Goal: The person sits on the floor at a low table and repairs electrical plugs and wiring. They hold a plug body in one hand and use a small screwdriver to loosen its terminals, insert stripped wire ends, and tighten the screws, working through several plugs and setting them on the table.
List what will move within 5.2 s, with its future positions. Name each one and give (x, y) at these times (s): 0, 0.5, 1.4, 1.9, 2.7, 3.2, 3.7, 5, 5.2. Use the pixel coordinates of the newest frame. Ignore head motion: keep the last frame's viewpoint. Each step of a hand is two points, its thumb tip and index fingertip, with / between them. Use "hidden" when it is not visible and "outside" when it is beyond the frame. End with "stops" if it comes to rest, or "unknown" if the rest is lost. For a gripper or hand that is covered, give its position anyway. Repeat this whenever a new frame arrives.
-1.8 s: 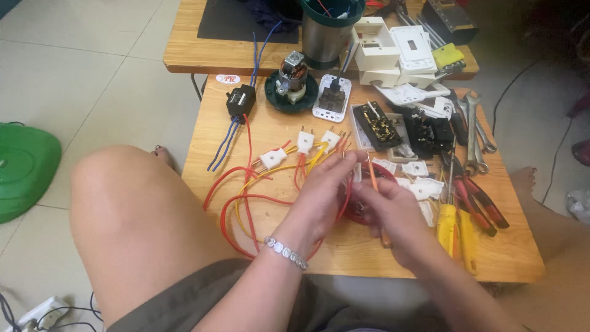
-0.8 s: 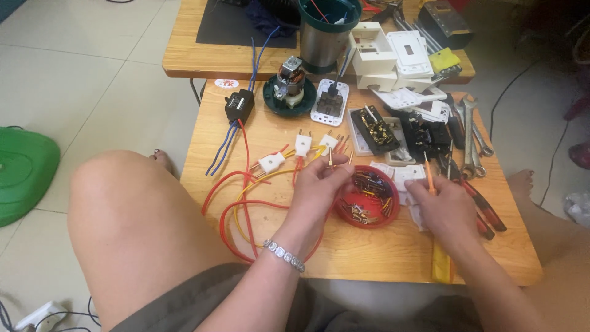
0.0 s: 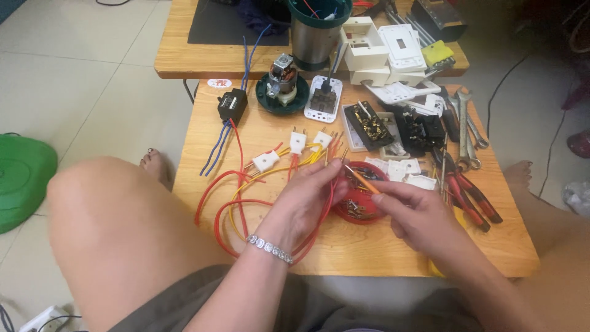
small orange screwdriver: (366, 183) (369, 188) (372, 203) (370, 203) (373, 201) (381, 206) (376, 203) stops
left hand: (340, 159)/(339, 164) (343, 167)/(351, 169) (345, 183)/(353, 188) (344, 182)/(351, 186) (347, 178)/(350, 181) (349, 180)/(352, 181) (350, 184)/(352, 184) (351, 188)/(354, 189) (353, 189)/(354, 190)
right hand: (382, 198)/(374, 183) (388, 201)/(373, 196) (386, 223)/(374, 206) (384, 223)/(379, 209) (381, 220)/(385, 214) (380, 224)/(390, 210) (382, 215)/(389, 203) (379, 222)/(381, 219) (382, 221)/(379, 219)

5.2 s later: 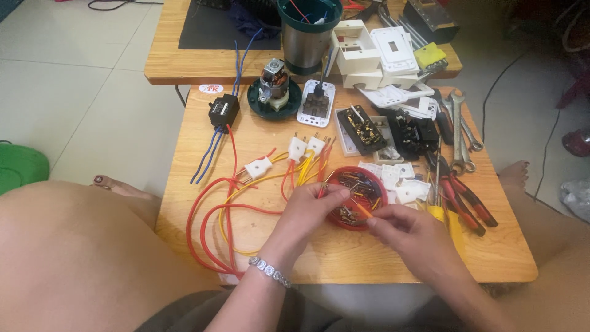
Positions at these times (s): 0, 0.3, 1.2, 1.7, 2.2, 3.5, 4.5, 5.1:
small orange screwdriver: (365, 212) (366, 214) (374, 222) (379, 196) (376, 202) (359, 204) (356, 210) (357, 198)
red cable with bare brass pins: (321, 190) (321, 190) (319, 190) (315, 185) (325, 187) (310, 177) (318, 175) (319, 173)
left hand: (344, 195)/(346, 196) (344, 195)/(346, 197) (342, 194)/(345, 195) (338, 192)/(337, 189) (340, 208)/(338, 198) (317, 187)/(314, 171) (325, 178)/(326, 171) (325, 177)/(326, 167)
right hand: (374, 227)/(371, 224) (376, 222)/(367, 226) (374, 214)/(360, 228) (389, 200)/(381, 213) (384, 205)/(377, 214) (369, 218)/(361, 202) (368, 224)/(359, 210) (372, 212)/(365, 196)

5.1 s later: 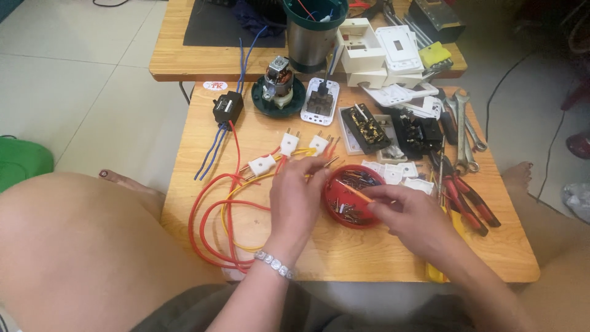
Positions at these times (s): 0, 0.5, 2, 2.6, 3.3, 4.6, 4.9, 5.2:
small orange screwdriver: (360, 194) (360, 197) (366, 196) (366, 197) (371, 197) (372, 200) (368, 196) (372, 200)
left hand: (327, 172)/(328, 163) (342, 175)/(345, 172) (338, 177)/(344, 176) (339, 176)/(345, 178) (339, 173)/(344, 175) (340, 178)/(345, 180) stops
right hand: (374, 208)/(367, 192) (371, 211)/(365, 196) (376, 210)/(369, 198) (380, 213)/(367, 196) (375, 213)/(369, 198) (369, 213)/(379, 198) (381, 207)/(375, 208) (370, 216)/(373, 205)

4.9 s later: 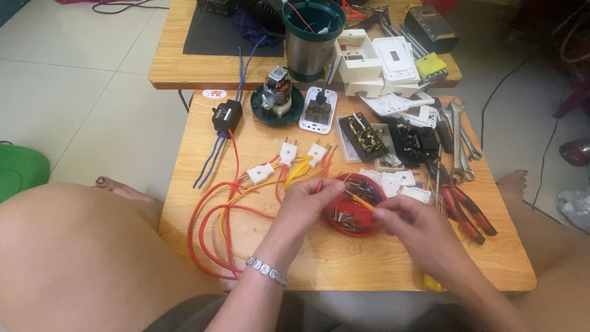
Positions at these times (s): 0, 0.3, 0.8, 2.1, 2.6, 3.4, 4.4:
small orange screwdriver: (367, 205) (371, 209) (365, 205) (368, 209) (384, 200) (389, 212) (372, 214)
red cable with bare brass pins: (321, 185) (321, 185) (319, 185) (322, 186) (325, 191) (322, 187) (318, 253)
left hand: (340, 187)/(345, 188) (341, 187)/(345, 187) (339, 186)/(345, 187) (342, 189)/(346, 191) (340, 196)/(336, 192) (320, 194)/(319, 183) (299, 187)/(285, 159)
right hand: (380, 216)/(374, 217) (369, 225)/(372, 214) (379, 213)/(366, 218) (369, 223)/(366, 217) (384, 218)/(386, 199) (395, 228)/(389, 214) (382, 230)/(375, 216)

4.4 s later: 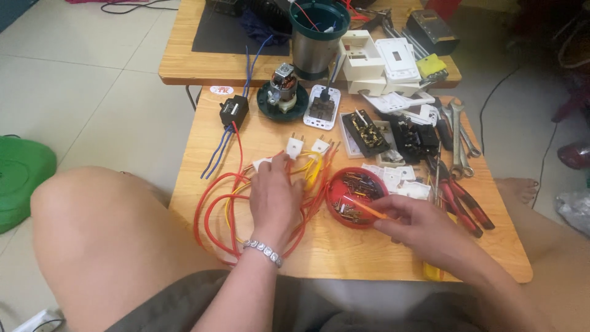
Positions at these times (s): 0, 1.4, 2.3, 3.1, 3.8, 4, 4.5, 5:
small orange screwdriver: (370, 209) (372, 185) (359, 192) (363, 204) (359, 201) (354, 199) stops
white plug with red wire: (294, 148) (329, 159) (336, 172) stops
left hand: (299, 184)/(286, 157) (339, 174)/(327, 164) (336, 183)/(329, 170) (335, 188)/(332, 173) (333, 191)/(330, 176) stops
right hand: (380, 225)/(373, 212) (383, 198)/(378, 185) (375, 198)/(361, 206) (370, 203)/(363, 211) (364, 217)/(364, 201) (368, 209)/(351, 198) (360, 211)/(352, 188) (368, 210)/(361, 197)

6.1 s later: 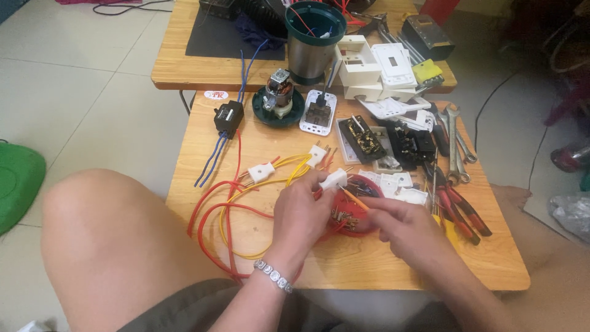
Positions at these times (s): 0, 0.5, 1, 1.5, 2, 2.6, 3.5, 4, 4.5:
white plug with red wire: (334, 181) (331, 176) (336, 181) (337, 182) (338, 182) (336, 182) (335, 179) (336, 180) (345, 186)
left hand: (332, 191)/(329, 178) (328, 189)/(327, 174) (335, 194)/(331, 180) (334, 193)/(336, 180) (336, 194)/(336, 182) (335, 194)/(335, 184) (335, 188)/(326, 180) (337, 190)/(333, 177) (340, 200)/(345, 181)
right hand: (372, 214)/(361, 206) (363, 222)/(355, 200) (369, 219)/(365, 202) (370, 220)/(366, 202) (370, 220)/(367, 203) (373, 217)/(365, 200) (371, 215)/(366, 197) (378, 208)/(364, 205) (384, 220)/(371, 214)

